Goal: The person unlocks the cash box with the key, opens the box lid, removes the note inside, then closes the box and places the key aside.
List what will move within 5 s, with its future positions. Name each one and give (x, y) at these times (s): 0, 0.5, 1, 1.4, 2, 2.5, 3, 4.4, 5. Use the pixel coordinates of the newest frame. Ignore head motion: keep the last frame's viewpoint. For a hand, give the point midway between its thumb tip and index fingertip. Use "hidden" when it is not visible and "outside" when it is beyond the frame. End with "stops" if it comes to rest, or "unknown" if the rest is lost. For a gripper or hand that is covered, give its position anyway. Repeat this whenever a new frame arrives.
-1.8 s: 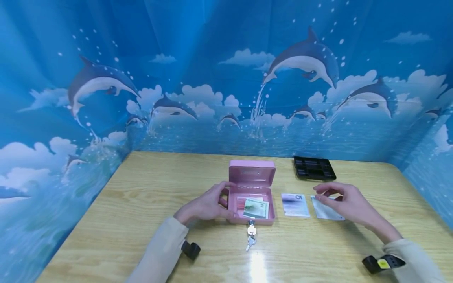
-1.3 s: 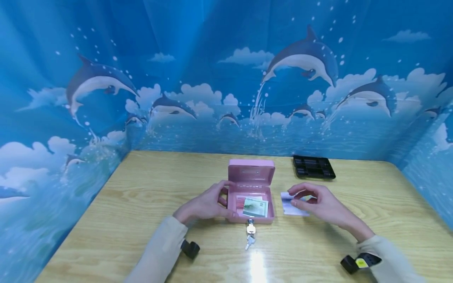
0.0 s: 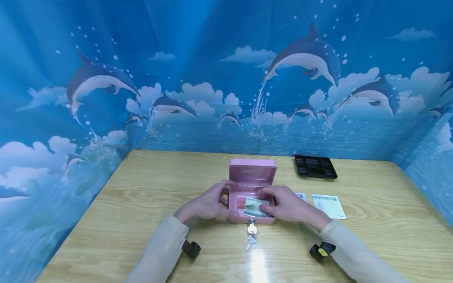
dark green folded banknote: (256, 208) (255, 208) (256, 208) (257, 208) (258, 209) (259, 207) (269, 200) (322, 198) (340, 198)
right hand: (257, 203) (256, 203) (259, 202) (258, 205) (259, 206) (261, 203) (273, 194) (325, 188) (342, 188)

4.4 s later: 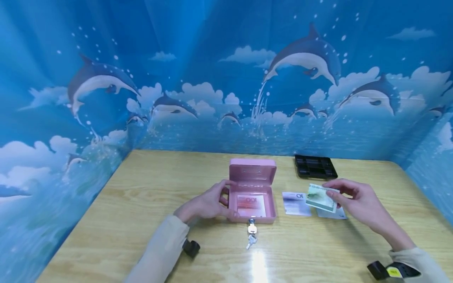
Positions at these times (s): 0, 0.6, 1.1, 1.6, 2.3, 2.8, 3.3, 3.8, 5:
dark green folded banknote: (322, 198) (340, 198) (356, 202) (364, 208) stops
right hand: (325, 188) (342, 188) (355, 192) (362, 198) (360, 201) (345, 193) (320, 196) (293, 199) (259, 200)

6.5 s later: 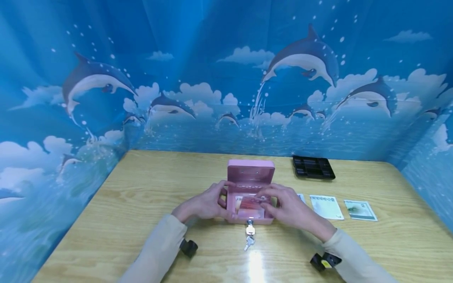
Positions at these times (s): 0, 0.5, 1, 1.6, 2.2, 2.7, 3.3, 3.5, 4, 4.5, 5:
red-pink folded banknote: (252, 207) (254, 205) (257, 202) (268, 195) (283, 195) (295, 196) (320, 200) (330, 202) (354, 205) (377, 209) (399, 214)
right hand: (258, 202) (259, 200) (263, 195) (275, 187) (292, 188) (304, 188) (328, 191) (337, 193) (363, 194) (384, 195) (404, 195)

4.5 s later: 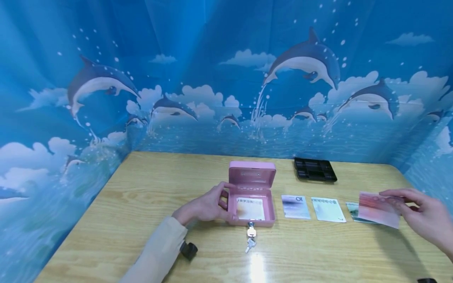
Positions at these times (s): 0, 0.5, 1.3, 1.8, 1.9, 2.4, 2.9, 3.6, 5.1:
red-pink folded banknote: (379, 211) (401, 216) (399, 217) stops
right hand: (386, 197) (407, 198) (397, 203) (388, 199) (383, 197) (344, 196) (319, 201) (281, 206) (254, 202)

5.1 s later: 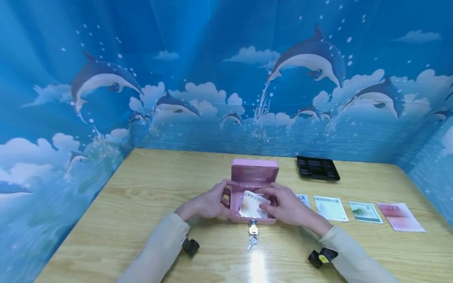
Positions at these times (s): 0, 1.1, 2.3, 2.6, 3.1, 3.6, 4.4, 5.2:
white and brown folded banknote: (254, 205) (255, 204) (291, 215) (298, 227) (305, 237) stops
right hand: (256, 200) (259, 196) (290, 203) (296, 213) (298, 226) (298, 226) (283, 206) (261, 199)

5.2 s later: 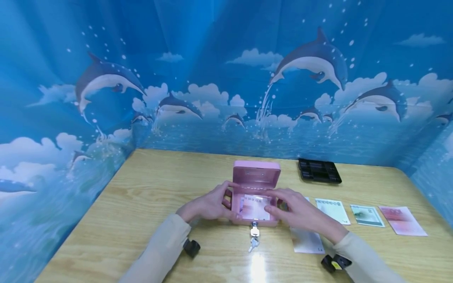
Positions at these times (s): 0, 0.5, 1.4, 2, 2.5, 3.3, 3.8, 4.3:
white and mauve folded banknote: (256, 208) (256, 207) (256, 206) (259, 205) (269, 201) (282, 203) (294, 208) (308, 215)
right hand: (263, 200) (256, 200) (260, 200) (268, 199) (280, 194) (291, 195) (303, 198) (314, 202)

